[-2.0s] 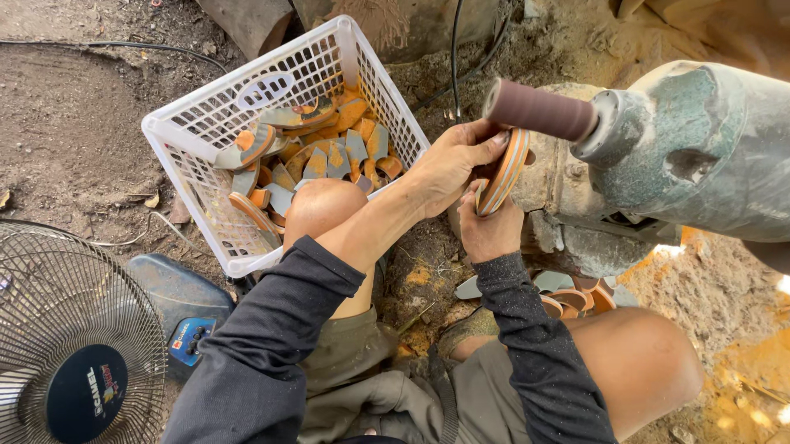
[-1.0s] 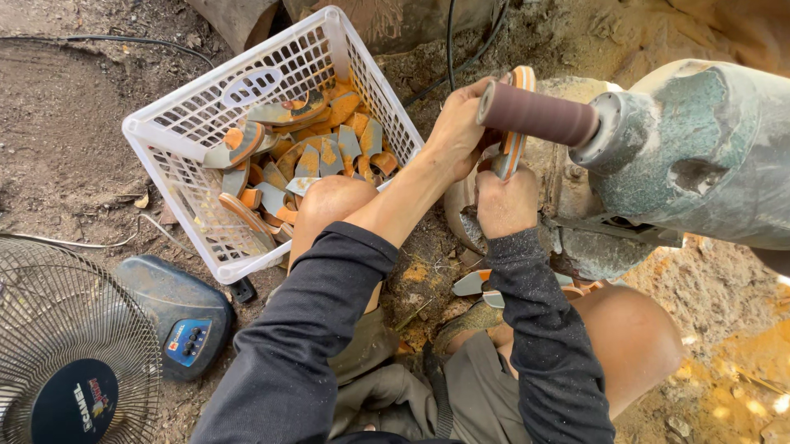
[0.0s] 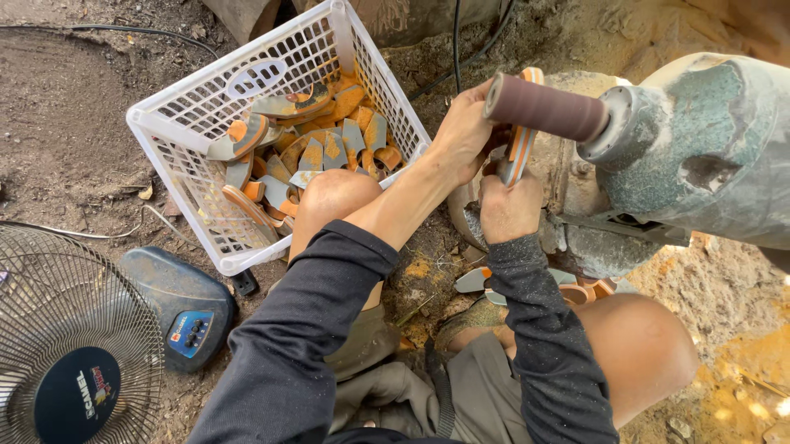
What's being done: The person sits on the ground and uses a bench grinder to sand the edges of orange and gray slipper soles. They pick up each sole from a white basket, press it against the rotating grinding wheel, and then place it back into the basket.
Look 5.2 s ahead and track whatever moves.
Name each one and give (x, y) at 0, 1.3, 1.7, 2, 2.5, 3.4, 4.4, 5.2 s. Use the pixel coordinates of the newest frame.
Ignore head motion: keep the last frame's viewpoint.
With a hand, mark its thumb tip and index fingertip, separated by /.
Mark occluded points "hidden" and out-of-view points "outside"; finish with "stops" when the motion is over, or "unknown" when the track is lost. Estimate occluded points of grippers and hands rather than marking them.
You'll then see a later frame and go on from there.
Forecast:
orange and gray curved layered piece: (520, 136) (514, 178) (506, 171) (506, 167) (517, 138) (516, 143) (508, 187) (514, 148)
left hand: (522, 93)/(531, 93) (517, 153)/(534, 145) (519, 145)/(526, 135) (520, 129)/(523, 133) (516, 82)/(528, 85) (512, 95)/(526, 93) (518, 155)/(528, 141) (507, 99)/(522, 95)
right hand: (493, 179)/(491, 187) (456, 196)/(460, 196) (438, 183)/(455, 154) (443, 191)/(448, 165) (477, 169)/(472, 182) (473, 176)/(468, 189) (431, 196)/(418, 185) (465, 178)/(461, 173)

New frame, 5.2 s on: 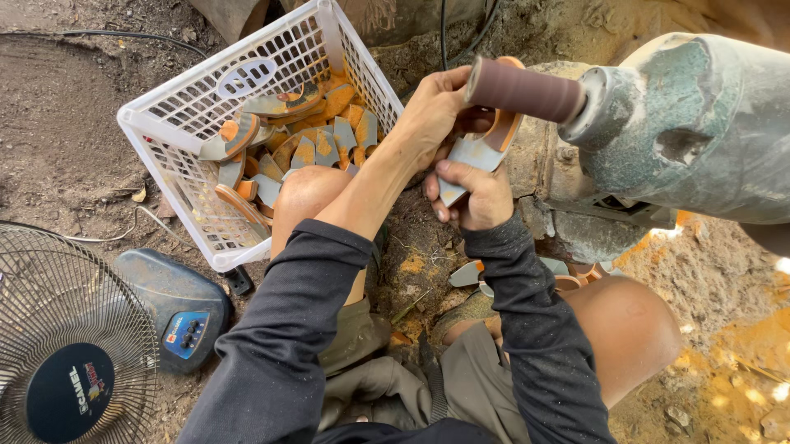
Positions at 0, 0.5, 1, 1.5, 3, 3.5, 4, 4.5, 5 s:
orange and gray curved layered piece: (494, 133) (496, 102) (496, 108) (480, 154) (494, 167) (497, 158) (505, 122) (510, 97) (508, 124)
left hand: (486, 86)/(500, 82) (489, 39)/(501, 55) (490, 47)/(503, 59) (484, 102)/(497, 98) (472, 123)/(501, 106) (483, 103)/(500, 93) (494, 51)/(493, 45) (502, 24)/(519, 29) (493, 63)/(498, 52)
right hand: (447, 164)/(443, 159) (460, 133)/(454, 131) (461, 137)/(456, 135) (422, 171)/(417, 174) (523, 181)/(514, 191) (521, 165)/(501, 185) (528, 134)/(503, 141) (526, 121)/(509, 122) (534, 135)/(506, 144)

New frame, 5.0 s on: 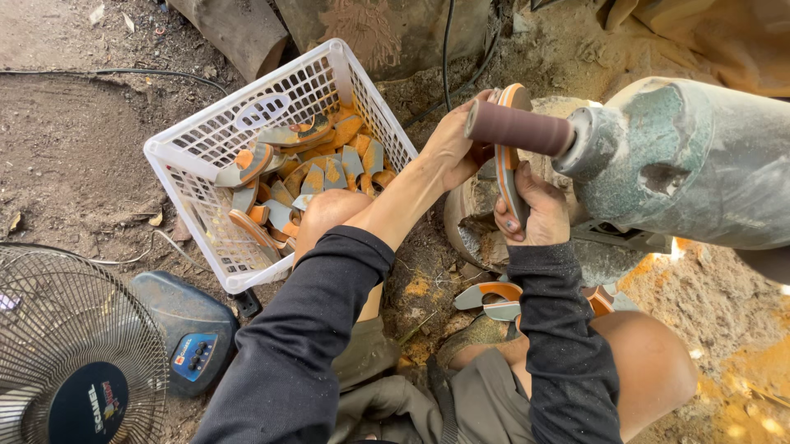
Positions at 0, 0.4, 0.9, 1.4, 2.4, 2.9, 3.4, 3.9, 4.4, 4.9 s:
orange and gray curved layered piece: (506, 155) (507, 187) (503, 197) (501, 202) (501, 177) (510, 129) (501, 187) (498, 201) (502, 198) (493, 213)
left hand: (491, 99)/(496, 89) (496, 130)/(507, 131) (485, 144)/(508, 140) (483, 165)/(508, 147) (496, 113)/(507, 115) (502, 73)/(503, 83) (494, 136)/(506, 127) (492, 159)/(501, 152) (494, 172)/(491, 158) (492, 156)/(511, 152)
right hand: (531, 165)/(504, 174) (531, 190)/(512, 206) (532, 205)/(511, 217) (528, 217)/(511, 224) (517, 187)/(492, 200) (518, 148)/(497, 157) (517, 201)/(489, 215) (517, 216)/(490, 228) (523, 218)/(494, 188) (515, 186)/(480, 191)

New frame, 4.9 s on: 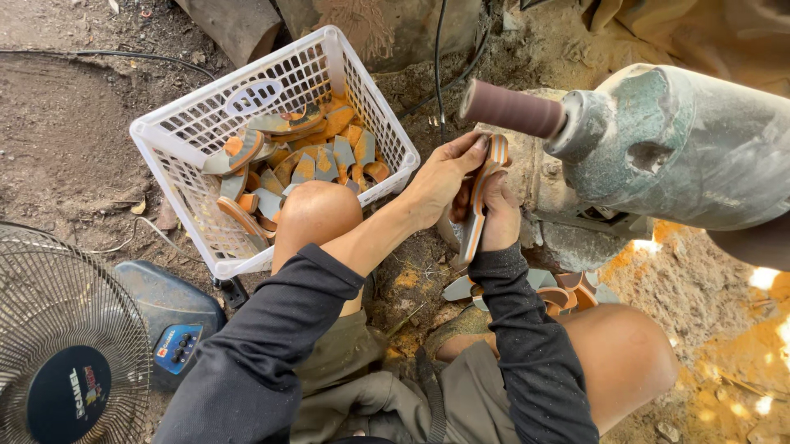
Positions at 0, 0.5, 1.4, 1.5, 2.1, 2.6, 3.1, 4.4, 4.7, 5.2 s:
orange and gray curved layered piece: (483, 197) (478, 182) (483, 185) (484, 191) (479, 138) (519, 88) (525, 86) (512, 103) (494, 127) (503, 129)
left hand: (481, 140)/(500, 137) (482, 125)/(499, 132) (485, 137)/(503, 133) (485, 146)/(504, 139) (466, 131)/(481, 124) (494, 106)/(500, 107) (500, 100)/(504, 101) (488, 127)/(499, 128) (486, 113)/(495, 106) (490, 114)/(497, 119)
right hand: (504, 169)/(470, 176) (505, 150)/(470, 175) (505, 166)/(472, 177) (508, 176)/(475, 185) (455, 182)/(458, 185) (480, 143)/(476, 150) (479, 135)/(476, 145) (477, 168)/(478, 179) (480, 165)/(482, 181) (490, 159)/(506, 173)

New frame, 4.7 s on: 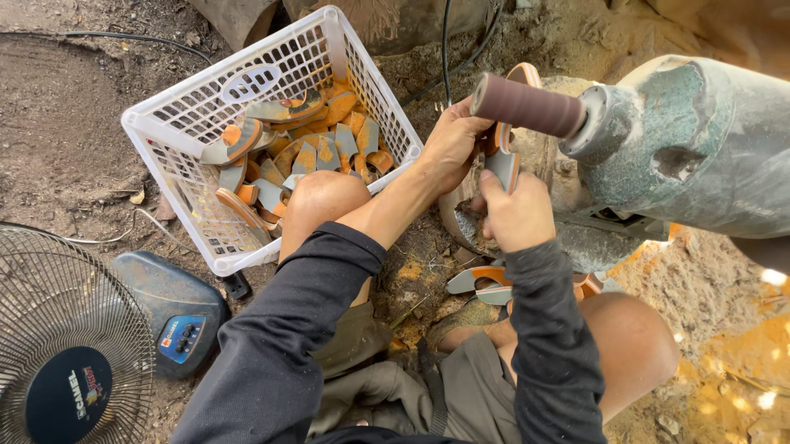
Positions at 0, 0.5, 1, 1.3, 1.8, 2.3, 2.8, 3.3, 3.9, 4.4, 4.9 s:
orange and gray curved layered piece: (506, 131) (516, 134) (512, 145) (517, 142) (512, 138) (525, 116) (502, 167) (514, 137) (528, 117) (526, 120) (509, 148)
left hand: (498, 114)/(508, 107) (502, 115)/(509, 121) (494, 132)/(513, 132) (498, 125)/(516, 127) (490, 122)/(506, 120) (510, 91)/(520, 83) (479, 137)/(497, 136) (496, 114)/(510, 117) (511, 96)/(519, 79) (511, 100)/(516, 93) (489, 123)/(503, 113)
right hand: (490, 171)/(491, 187) (502, 168)/(518, 183) (506, 178)/(522, 194) (502, 174)/(521, 187) (508, 181)/(512, 171) (500, 162)/(512, 153) (511, 205)/(508, 194) (507, 179)/(506, 173) (501, 162)/(508, 145) (507, 167)/(510, 154) (509, 188)/(509, 180)

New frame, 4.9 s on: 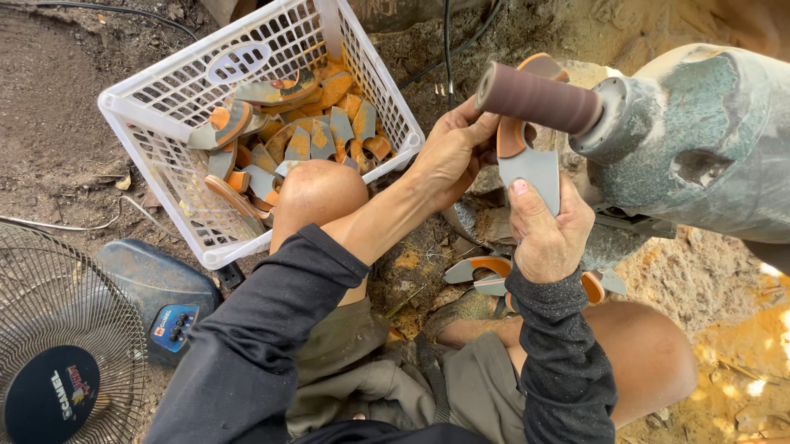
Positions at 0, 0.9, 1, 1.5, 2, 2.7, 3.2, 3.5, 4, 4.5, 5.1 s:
orange and gray curved layered piece: (521, 138) (504, 168) (505, 168) (506, 170) (511, 165) (548, 108) (520, 152) (516, 168) (539, 121) (505, 156) (525, 105)
left hand: (500, 110)/(515, 99) (475, 133)/(490, 137) (476, 131)/(493, 136) (476, 139)/(495, 143) (484, 132)/(506, 133) (519, 83)/(527, 79) (493, 123)/(505, 124) (487, 135)/(505, 137) (515, 100)/(521, 102) (502, 70)/(517, 104) (533, 1)/(557, 23)
right hand: (521, 184)/(520, 173) (521, 207)/(513, 200) (521, 204)/(514, 198) (522, 207)/(516, 205) (532, 205)/(523, 196) (522, 158)/(524, 150) (531, 198)/(525, 188) (529, 210)/(527, 210) (525, 165)/(542, 157) (503, 195)/(510, 195) (537, 146)/(512, 131)

